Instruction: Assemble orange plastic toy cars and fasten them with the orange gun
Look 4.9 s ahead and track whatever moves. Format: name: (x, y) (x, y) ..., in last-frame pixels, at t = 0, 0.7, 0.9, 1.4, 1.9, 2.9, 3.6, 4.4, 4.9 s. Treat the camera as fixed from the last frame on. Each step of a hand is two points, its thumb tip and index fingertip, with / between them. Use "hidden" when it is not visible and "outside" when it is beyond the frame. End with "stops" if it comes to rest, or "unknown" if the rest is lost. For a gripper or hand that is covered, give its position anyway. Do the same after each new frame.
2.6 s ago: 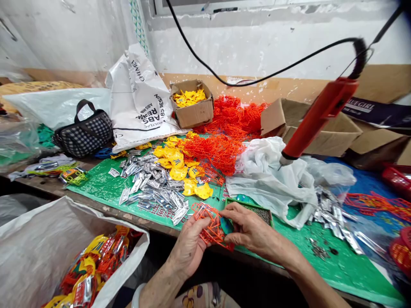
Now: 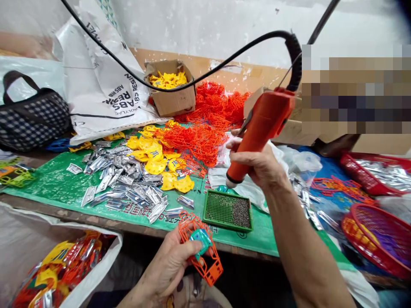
orange plastic toy car frame: (201, 249) (202, 252) (203, 252) (202, 245) (198, 239) (199, 240) (199, 245) (195, 238) (195, 238)
teal plastic car window piece: (201, 242) (202, 242) (203, 242) (202, 238) (201, 233) (202, 235) (200, 238) (195, 233) (195, 232)
orange electric screwdriver gun: (260, 135) (243, 170) (242, 170) (248, 168) (248, 195) (244, 198) (267, 175) (247, 178) (258, 175)
left hand: (204, 244)/(205, 234) (206, 244)/(205, 236) (206, 243)/(205, 234) (204, 240)/(202, 226) (208, 236)/(201, 225) (207, 240)/(202, 226) (205, 240)/(205, 228) (201, 233)/(198, 223) (199, 232)/(196, 222)
right hand: (230, 156)/(235, 135) (220, 183)/(223, 184) (219, 183)/(222, 185) (223, 183)/(228, 183) (229, 204)/(242, 164) (219, 211)/(235, 179) (232, 189)/(245, 169) (222, 191)/(229, 193) (230, 188)/(240, 177)

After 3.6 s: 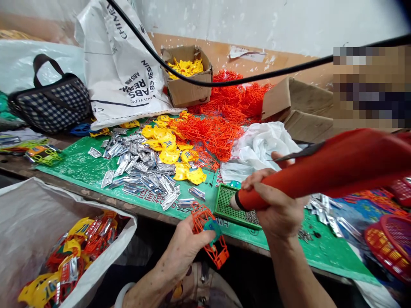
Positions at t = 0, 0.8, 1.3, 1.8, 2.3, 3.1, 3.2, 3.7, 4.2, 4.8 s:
orange plastic toy car frame: (211, 236) (207, 229) (207, 229) (208, 229) (208, 227) (209, 228) (209, 228) (207, 229) (207, 230) (207, 222)
teal plastic car window piece: (213, 229) (208, 224) (207, 223) (207, 223) (208, 222) (209, 223) (210, 223) (207, 223) (207, 225) (208, 219)
orange electric screwdriver gun: (321, 171) (285, 174) (304, 172) (325, 193) (324, 194) (324, 191) (325, 191) (323, 194) (328, 197) (301, 179)
left hand: (217, 232)/(217, 220) (214, 224)/(210, 214) (212, 223)/(208, 214) (212, 223)/(207, 214) (214, 222)/(207, 214) (216, 221)/(208, 212) (216, 221)/(208, 213) (214, 223)/(208, 213) (212, 223)/(206, 214) (210, 217)/(206, 206)
right hand: (254, 185)/(270, 164) (239, 185)/(246, 188) (251, 183)/(262, 172) (258, 206)/(277, 168) (254, 205)/(274, 168) (252, 207)/(272, 170) (252, 207)/(272, 171) (249, 208)/(268, 175) (248, 213)/(264, 180) (247, 189)/(259, 171)

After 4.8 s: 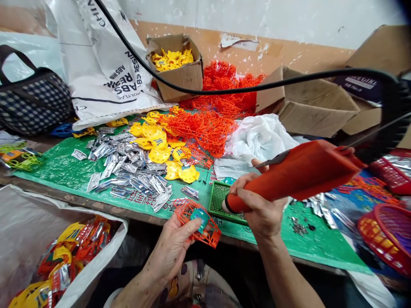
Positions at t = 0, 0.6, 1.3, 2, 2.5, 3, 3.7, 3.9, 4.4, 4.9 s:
orange plastic toy car frame: (199, 223) (199, 225) (198, 227) (197, 227) (196, 231) (189, 242) (166, 229) (165, 222) (179, 218) (178, 216)
teal plastic car window piece: (200, 220) (200, 219) (201, 220) (200, 221) (200, 225) (192, 233) (165, 227) (164, 224) (181, 225) (184, 222)
orange electric screwdriver gun: (294, 176) (287, 177) (291, 201) (287, 206) (293, 220) (292, 137) (348, 79) stops
silver plastic trim piece: (190, 192) (190, 192) (190, 192) (190, 192) (190, 192) (190, 192) (186, 190) (183, 187) (182, 211) (187, 216)
left hand: (201, 218)/(198, 206) (200, 216)/(199, 206) (202, 219)/(199, 210) (202, 219)/(199, 211) (202, 223)/(202, 215) (191, 233)/(194, 224) (165, 227)/(168, 216) (163, 225)/(164, 213) (177, 225)/(178, 205) (187, 219)/(191, 217)
right hand: (238, 188)/(251, 169) (236, 189)/(246, 177) (246, 218)/(257, 170) (229, 220)/(242, 190) (232, 233)/(244, 182) (250, 155)/(264, 143) (189, 192)/(189, 191) (188, 190)/(186, 192) (179, 214)/(188, 214) (187, 217)/(185, 223)

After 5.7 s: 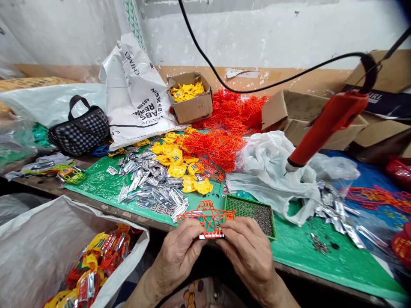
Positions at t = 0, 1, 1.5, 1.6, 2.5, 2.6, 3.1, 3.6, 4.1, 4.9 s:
orange plastic toy car frame: (208, 220) (211, 229) (216, 229) (217, 230) (209, 237) (210, 248) (207, 257) (208, 236) (207, 226) (208, 227)
teal plastic car window piece: (209, 223) (211, 229) (215, 228) (216, 229) (213, 240) (213, 248) (211, 261) hidden hidden hidden
orange electric screwdriver gun: (326, 129) (326, 129) (326, 129) (326, 129) (326, 129) (326, 129) (326, 129) (313, 111) (263, 145) (269, 171)
silver plastic trim piece: (211, 236) (213, 240) (214, 245) (214, 246) (214, 254) (215, 262) (205, 246) (205, 226) (205, 223) (207, 221)
left hand: (203, 239)/(210, 235) (203, 250)/(215, 247) (204, 253)/(212, 249) (203, 252)/(214, 250) (206, 254)/(220, 257) (209, 262)/(220, 273) (206, 253)/(214, 244) (210, 232)/(213, 221) (207, 226)/(211, 217) (210, 224)/(214, 216)
right hand: (220, 236)/(219, 236) (225, 246)/(219, 244) (231, 249)/(223, 245) (231, 249)/(223, 246) (219, 252)/(220, 257) (217, 261)/(220, 265) (246, 228)/(251, 210) (292, 137)/(313, 112) (233, 162)/(242, 146) (236, 183)/(240, 186)

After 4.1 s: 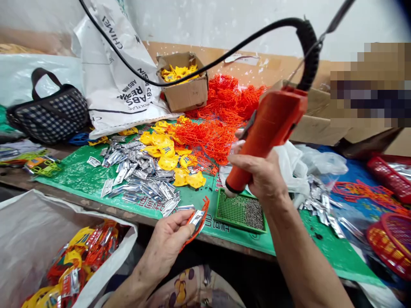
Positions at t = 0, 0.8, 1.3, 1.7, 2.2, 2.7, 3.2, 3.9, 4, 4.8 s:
orange electric screwdriver gun: (265, 139) (266, 167) (265, 168) (265, 169) (286, 162) (297, 172) (291, 172) (313, 179) (315, 177) (273, 174)
left hand: (198, 223)/(203, 213) (201, 221)/(206, 212) (202, 222)/(206, 217) (203, 222)/(206, 217) (206, 222)/(210, 217) (208, 223)/(211, 222) (207, 225)/(210, 224) (208, 223)/(211, 218) (207, 219)/(208, 214) (202, 214)/(199, 212)
right hand: (228, 157)/(239, 139) (231, 179)/(234, 182) (229, 181)/(235, 182) (228, 181)/(234, 181) (240, 177)/(246, 178) (238, 187)/(250, 178) (229, 192)/(237, 183) (230, 196)/(241, 173) (240, 192)/(251, 172) (232, 187)/(237, 186)

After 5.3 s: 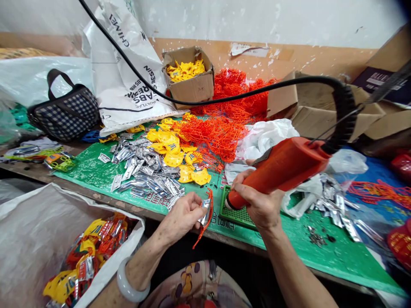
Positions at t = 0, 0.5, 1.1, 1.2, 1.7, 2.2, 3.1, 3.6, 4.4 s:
orange plastic toy car frame: (206, 220) (206, 219) (204, 225) (204, 225) (203, 226) (202, 228) (217, 222) (211, 217) (209, 208)
orange electric screwdriver gun: (279, 171) hidden hidden hidden hidden hidden (386, 115) (371, 101) (371, 101)
silver plastic trim piece: (205, 210) (206, 211) (206, 212) (206, 213) (205, 214) (204, 215) (220, 211) (216, 207) (212, 196)
left hand: (209, 209)/(203, 209) (209, 210)/(206, 210) (210, 213)/(206, 210) (210, 213)/(205, 209) (212, 213)/(207, 211) (213, 213)/(205, 212) (198, 197)/(200, 199) (194, 228)/(210, 219) (205, 223)/(212, 225)
right hand: (235, 185)/(240, 186) (245, 180)/(253, 173) (225, 195)/(235, 165) (223, 196)/(231, 170) (214, 202)/(222, 176) (214, 209)/(229, 171) (285, 176)/(290, 161) (313, 193)/(313, 187) (273, 215)/(264, 214)

